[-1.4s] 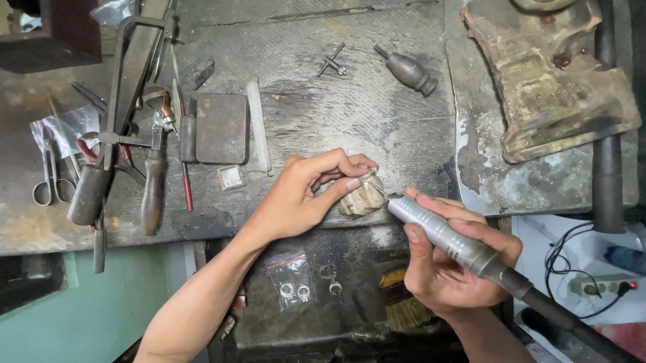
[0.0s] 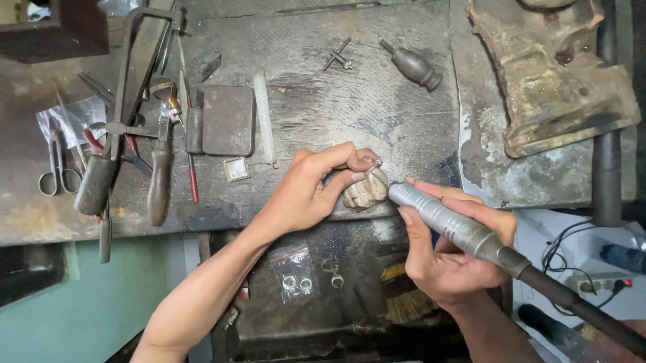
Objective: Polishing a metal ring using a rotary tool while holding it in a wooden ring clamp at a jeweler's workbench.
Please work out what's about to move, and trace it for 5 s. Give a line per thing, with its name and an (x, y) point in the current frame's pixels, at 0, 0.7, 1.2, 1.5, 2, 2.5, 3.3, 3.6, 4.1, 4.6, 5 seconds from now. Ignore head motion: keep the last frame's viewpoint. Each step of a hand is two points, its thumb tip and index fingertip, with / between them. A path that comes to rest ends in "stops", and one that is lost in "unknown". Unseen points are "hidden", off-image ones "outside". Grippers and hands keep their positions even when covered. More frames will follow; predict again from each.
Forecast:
silver ring: (374, 164) (364, 166) (361, 165) (361, 164) (367, 169) (373, 165) stops
silver rotary tool handpiece: (450, 224) (472, 224) (467, 219) (464, 218) (459, 218) (457, 211) (450, 211) (450, 213) (480, 217) (477, 211) (463, 215)
left hand: (360, 174)/(353, 179) (359, 172)/(375, 157) (359, 174)/(367, 155) (358, 174)/(366, 154) (362, 174)/(373, 165) (363, 170)/(360, 174) (352, 169)/(360, 178) (353, 169)/(358, 178) (358, 169)/(357, 175) (361, 171)/(371, 164) (365, 173)/(362, 175)
right hand: (409, 205)/(453, 207) (440, 214)/(492, 211) (437, 211)/(484, 207) (434, 210)/(481, 206) (429, 210)/(472, 205) (426, 206)/(468, 200) (403, 194)/(445, 188) (404, 196)/(447, 190) (441, 207)/(494, 205) (451, 208)/(500, 208) (431, 208)/(477, 204)

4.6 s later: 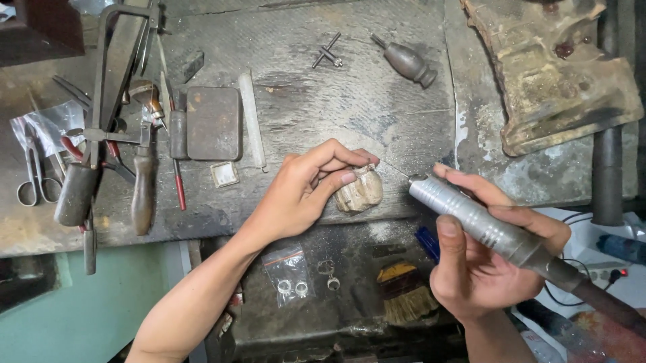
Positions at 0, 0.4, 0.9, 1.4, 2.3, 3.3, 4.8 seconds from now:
silver rotary tool handpiece: (474, 219) (459, 222) (453, 220) (450, 221) (478, 230) (441, 233) (450, 219)
left hand: (353, 174)/(363, 166) (358, 176)/(354, 178) (354, 176)/(357, 180) (350, 174)/(354, 182) stops
right hand: (447, 216)/(498, 216) (426, 215)/(474, 211) (422, 213)/(464, 205) (405, 206)/(445, 194) (440, 217)/(483, 210) (397, 216)/(438, 211) (408, 207)/(447, 195)

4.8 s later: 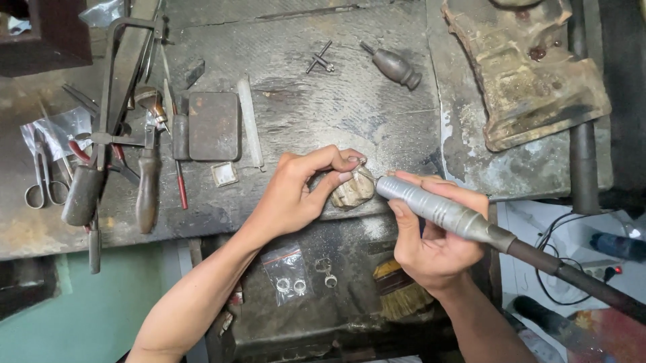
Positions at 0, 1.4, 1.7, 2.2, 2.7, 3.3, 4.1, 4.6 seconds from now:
silver ring: (359, 162) (359, 161) (360, 162) (358, 164) (354, 162) (338, 149) (340, 162) (332, 220)
silver rotary tool handpiece: (434, 208) (428, 211) (429, 212) (451, 222) (462, 206) (473, 194) (438, 162) (431, 148)
left hand: (347, 174)/(344, 178) (343, 173)/(346, 177) (343, 173)/(343, 177) (347, 170)/(341, 177) (347, 169)/(364, 153) (332, 155)/(343, 139) (344, 178)/(338, 139) (331, 227)/(328, 198)
right hand: (396, 198)/(431, 186) (386, 198)/(419, 187) (387, 196)/(420, 185) (411, 206)/(444, 197) (428, 195)/(461, 184) (445, 186)/(484, 177) (446, 191)/(462, 195) (384, 299)/(404, 252)

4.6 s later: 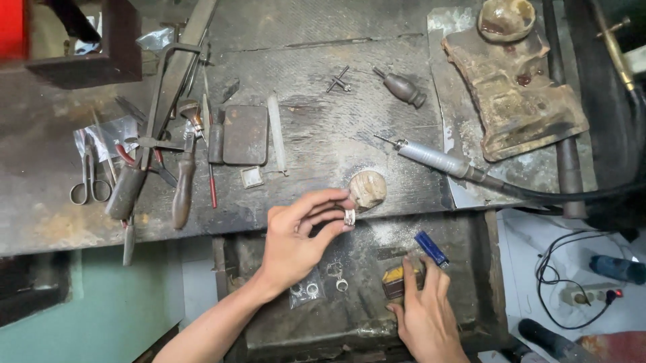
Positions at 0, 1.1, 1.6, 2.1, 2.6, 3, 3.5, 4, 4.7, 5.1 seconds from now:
silver ring: (349, 217) hidden (347, 259) (350, 258) (350, 258) (347, 249) (341, 228) (354, 243) (353, 242) (339, 231)
silver rotary tool handpiece: (434, 159) (434, 159) (434, 159) (430, 94) (440, 102) stops
yellow-handled bristle brush: (398, 286) (368, 261) (509, 164) (457, 106) (414, 169) (414, 192) (402, 234) (424, 203) (452, 177) (438, 212)
dark bulb-handled pin vise: (401, 88) (401, 88) (401, 88) (408, 15) (402, 57) stops
left hand: (348, 223)/(346, 197) (337, 252)/(335, 245) (353, 268)/(350, 254) (354, 268)/(356, 249) (356, 268)/(355, 252) (351, 259)/(351, 242) (344, 237)/(347, 221) (359, 256)/(357, 233) (353, 251)/(355, 230) (339, 238)/(349, 223)
right hand: (390, 306)/(409, 259) (376, 270)/(391, 253) (509, 172)/(526, 175) (469, 121)/(472, 110) (454, 163)/(403, 172) (460, 206)/(407, 196) (442, 247)/(412, 229) (449, 212)/(421, 198) (470, 197)/(450, 172) (454, 231)/(440, 210)

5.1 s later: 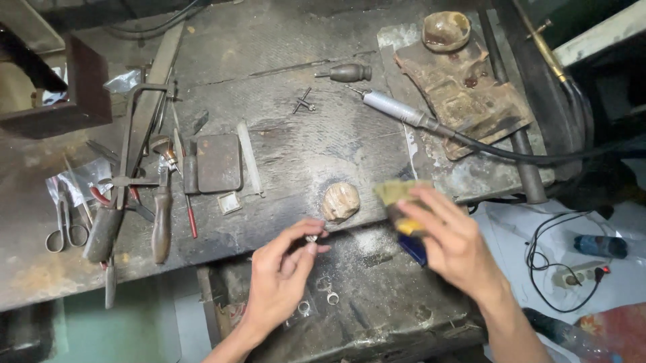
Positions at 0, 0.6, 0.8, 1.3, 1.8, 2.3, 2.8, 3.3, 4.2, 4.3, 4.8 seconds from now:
silver ring: (312, 238) hidden hidden hidden (320, 267) (321, 268) (287, 242) (285, 226) (286, 221) (289, 222) (267, 201)
yellow-handled bristle brush: (402, 208) (389, 250) (393, 247) (381, 246) (373, 257) (340, 181) (329, 200) (330, 206) (331, 121) (317, 129) (288, 173)
dark bulb-handled pin vise: (347, 73) (336, 68) (277, 84) (168, 159) stops
left hand: (312, 244)/(320, 229) (306, 82)/(307, 90) (262, 102)/(260, 112) (194, 194)/(163, 187) (327, 273)/(328, 251) (325, 276)/(323, 263) (303, 249)/(291, 233) (296, 229)/(291, 214) (287, 224)/(292, 209) (284, 227)/(294, 208) (269, 207)/(274, 188)
right hand: (423, 224)/(406, 206) (416, 255)/(393, 242) (414, 253)/(397, 240) (402, 252)/(386, 238) (379, 273)/(386, 255) (374, 194)/(348, 182) (353, 218)/(326, 212) (361, 229)/(332, 220) (359, 131)/(325, 128) (348, 141)/(310, 136) (314, 182)/(306, 173)

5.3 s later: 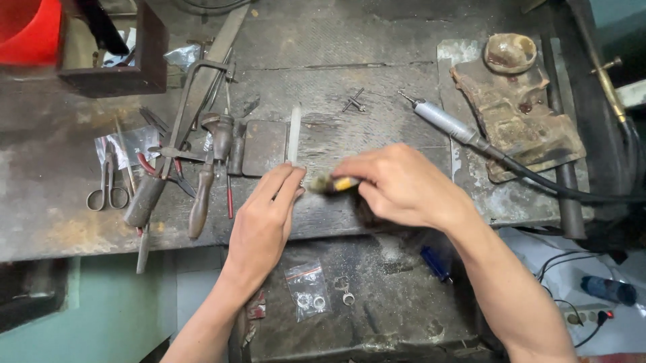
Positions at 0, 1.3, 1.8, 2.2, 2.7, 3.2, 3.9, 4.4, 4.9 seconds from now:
silver ring: (302, 185) (308, 240) (302, 237) (295, 235) (336, 271) (325, 264) (312, 257) (323, 266) (312, 243)
yellow-handled bristle brush: (331, 185) (339, 171) (334, 210) (331, 223) (325, 186) (329, 247) (362, 268) (456, 209) (375, 248)
left hand: (299, 189)/(303, 171) (314, 250)/(313, 243) (310, 244)/(303, 243) (301, 238)/(294, 239) (342, 279)/(334, 274) (336, 283)/(338, 275) (319, 264)/(318, 253) (329, 275)/(324, 261) (315, 253)/(314, 238)
right hand: (366, 185)/(334, 178) (358, 203)/(327, 164) (365, 242)/(322, 209) (351, 243)/(334, 234) (351, 208)/(316, 184) (342, 240)/(334, 240) (379, 292)/(360, 271) (466, 233)/(462, 216) (415, 275)/(375, 249)

